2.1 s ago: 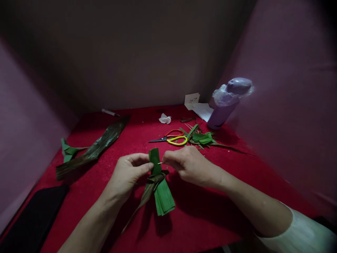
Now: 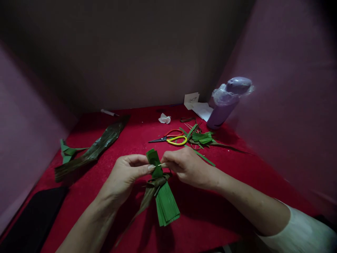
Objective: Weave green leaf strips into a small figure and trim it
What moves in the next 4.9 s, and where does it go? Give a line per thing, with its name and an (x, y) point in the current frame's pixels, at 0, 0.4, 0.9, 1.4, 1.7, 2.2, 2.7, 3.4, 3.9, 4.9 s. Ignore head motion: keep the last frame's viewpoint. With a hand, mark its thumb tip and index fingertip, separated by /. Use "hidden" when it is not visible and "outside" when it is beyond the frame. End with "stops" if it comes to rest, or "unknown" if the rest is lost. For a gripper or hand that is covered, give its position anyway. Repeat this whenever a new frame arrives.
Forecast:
woven green leaf figure: (160, 184) (159, 181) (161, 181) (161, 181) (161, 182) (160, 183) (160, 182) (152, 164) (151, 153) (166, 177)
left hand: (157, 168)/(154, 165) (157, 165)/(155, 162) (158, 167)/(156, 163) (157, 166)/(156, 162) (157, 167)/(155, 163) (158, 166)/(155, 163) (157, 167)/(155, 163) (146, 156)/(140, 153) (147, 154)/(139, 153) (135, 150)/(143, 150)
right hand: (167, 162)/(168, 169) (169, 162)/(169, 168) (174, 164)/(175, 170) (177, 163)/(174, 169) (172, 164)/(171, 171) (167, 163)/(169, 172) (172, 162)/(171, 169) (172, 151)/(178, 150) (164, 151)/(174, 158) (177, 159)/(182, 158)

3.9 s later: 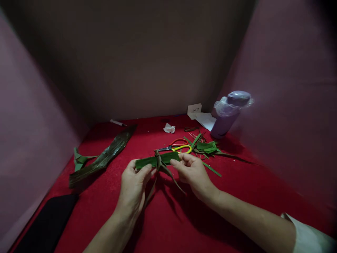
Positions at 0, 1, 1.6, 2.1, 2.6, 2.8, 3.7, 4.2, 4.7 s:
woven green leaf figure: (158, 162) (174, 186) (182, 176) (186, 165) (177, 168) (180, 165) (181, 173) (168, 195) (162, 185)
long thin brown leaf strip: hidden (179, 252) (200, 229) (202, 224) (203, 229) stops
left hand: (156, 163)/(148, 162) (146, 158)/(153, 158) (148, 160)/(152, 159) (159, 168)/(159, 164) (168, 175)/(168, 173) (169, 178)/(169, 173) (151, 166)/(154, 158) (168, 180)/(168, 173) (161, 172)/(160, 170)
right hand: (171, 160)/(181, 167) (184, 168)/(189, 167) (185, 163)/(185, 164) (184, 159)/(184, 159) (180, 160)/(179, 160) (182, 158)/(180, 157) (188, 158)/(188, 160) (176, 177)/(179, 180) (172, 158)/(174, 162)

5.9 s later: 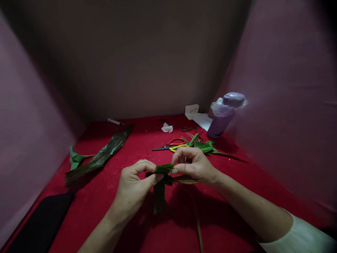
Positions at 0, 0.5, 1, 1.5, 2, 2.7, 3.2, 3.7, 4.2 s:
left hand: (164, 173)/(162, 176) (163, 174)/(166, 174) (165, 176)/(166, 177) (166, 177)/(166, 179) (165, 175)/(166, 177) (163, 170)/(163, 165) (164, 171)/(165, 167) (164, 172)/(164, 172) (166, 172)/(164, 175)
right hand: (170, 174)/(174, 167) (173, 179)/(168, 170) (173, 182)/(167, 175) (177, 174)/(169, 176) (175, 172)/(174, 167) (162, 166)/(166, 170) (162, 167)/(167, 170) (165, 166)/(169, 167) (165, 167)/(170, 168)

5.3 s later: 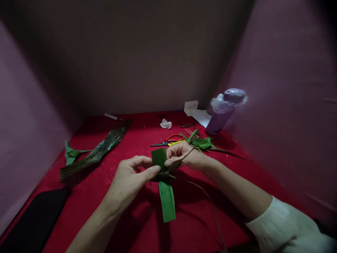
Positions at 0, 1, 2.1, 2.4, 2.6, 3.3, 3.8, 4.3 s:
woven green leaf figure: (164, 176) (157, 171) (159, 171) (159, 170) (159, 170) (160, 170) (160, 169) (162, 173)
left hand: (161, 166)/(159, 167) (156, 160)/(152, 164) (157, 162)/(155, 162) (156, 162)/(156, 161) (155, 163)/(156, 162) (154, 164)/(157, 163) (157, 161)/(157, 158) (160, 167)/(161, 162)
right hand: (164, 164)/(169, 163) (173, 166)/(168, 168) (170, 169)/(166, 173) (169, 170)/(167, 175) (168, 169)/(166, 173) (168, 168)/(166, 170) (168, 165)/(167, 169) (171, 163)/(170, 169)

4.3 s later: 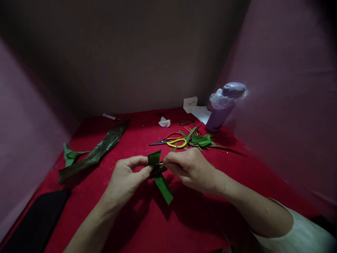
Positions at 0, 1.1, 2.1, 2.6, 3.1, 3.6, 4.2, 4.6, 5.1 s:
woven green leaf figure: (158, 173) (159, 179) (163, 181) (164, 181) (164, 183) (163, 179) (160, 176) (151, 170) (149, 160)
wooden toothpick: (160, 164) (160, 166) (163, 168) (164, 169) (163, 168) (163, 167) (178, 141) (172, 148) (166, 157)
left hand: (156, 167)/(157, 162) (154, 168)/(156, 162) (158, 173)/(160, 166) (159, 172)/(159, 168) (159, 173)/(160, 168) (158, 171)/(159, 168) (155, 167)/(155, 164) (147, 160)/(145, 158) (147, 160)/(144, 151)
right hand: (168, 163)/(167, 169) (167, 163)/(168, 171) (166, 167)/(168, 174) (171, 165)/(170, 172) (170, 166)/(170, 171) (172, 162)/(171, 168) (186, 144)/(181, 147) (173, 152)/(170, 154) (179, 141)/(177, 143)

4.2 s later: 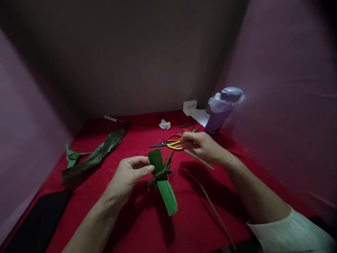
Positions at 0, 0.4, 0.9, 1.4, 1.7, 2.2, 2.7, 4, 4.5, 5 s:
woven green leaf figure: (161, 177) (152, 171) (149, 161) stops
wooden toothpick: (178, 143) (173, 150) (167, 158) stops
narrow green leaf strip: (201, 160) (201, 160) (201, 160) (201, 160) (201, 160) (193, 154) (199, 155) stops
left hand: (156, 168)/(156, 165) (148, 161)/(146, 159) (148, 160)/(145, 152) (132, 148)/(132, 147) (124, 149)/(127, 154) (125, 145)/(130, 153) (125, 146)/(129, 152) unknown
right hand: (185, 146)/(181, 148) (173, 154)/(170, 155) (179, 143)/(177, 145) (218, 127)/(211, 128) (239, 124)/(225, 124) (194, 158)/(201, 156) (219, 131)/(218, 132) (210, 133)/(210, 134) (209, 132)/(209, 131) (205, 136)/(205, 135)

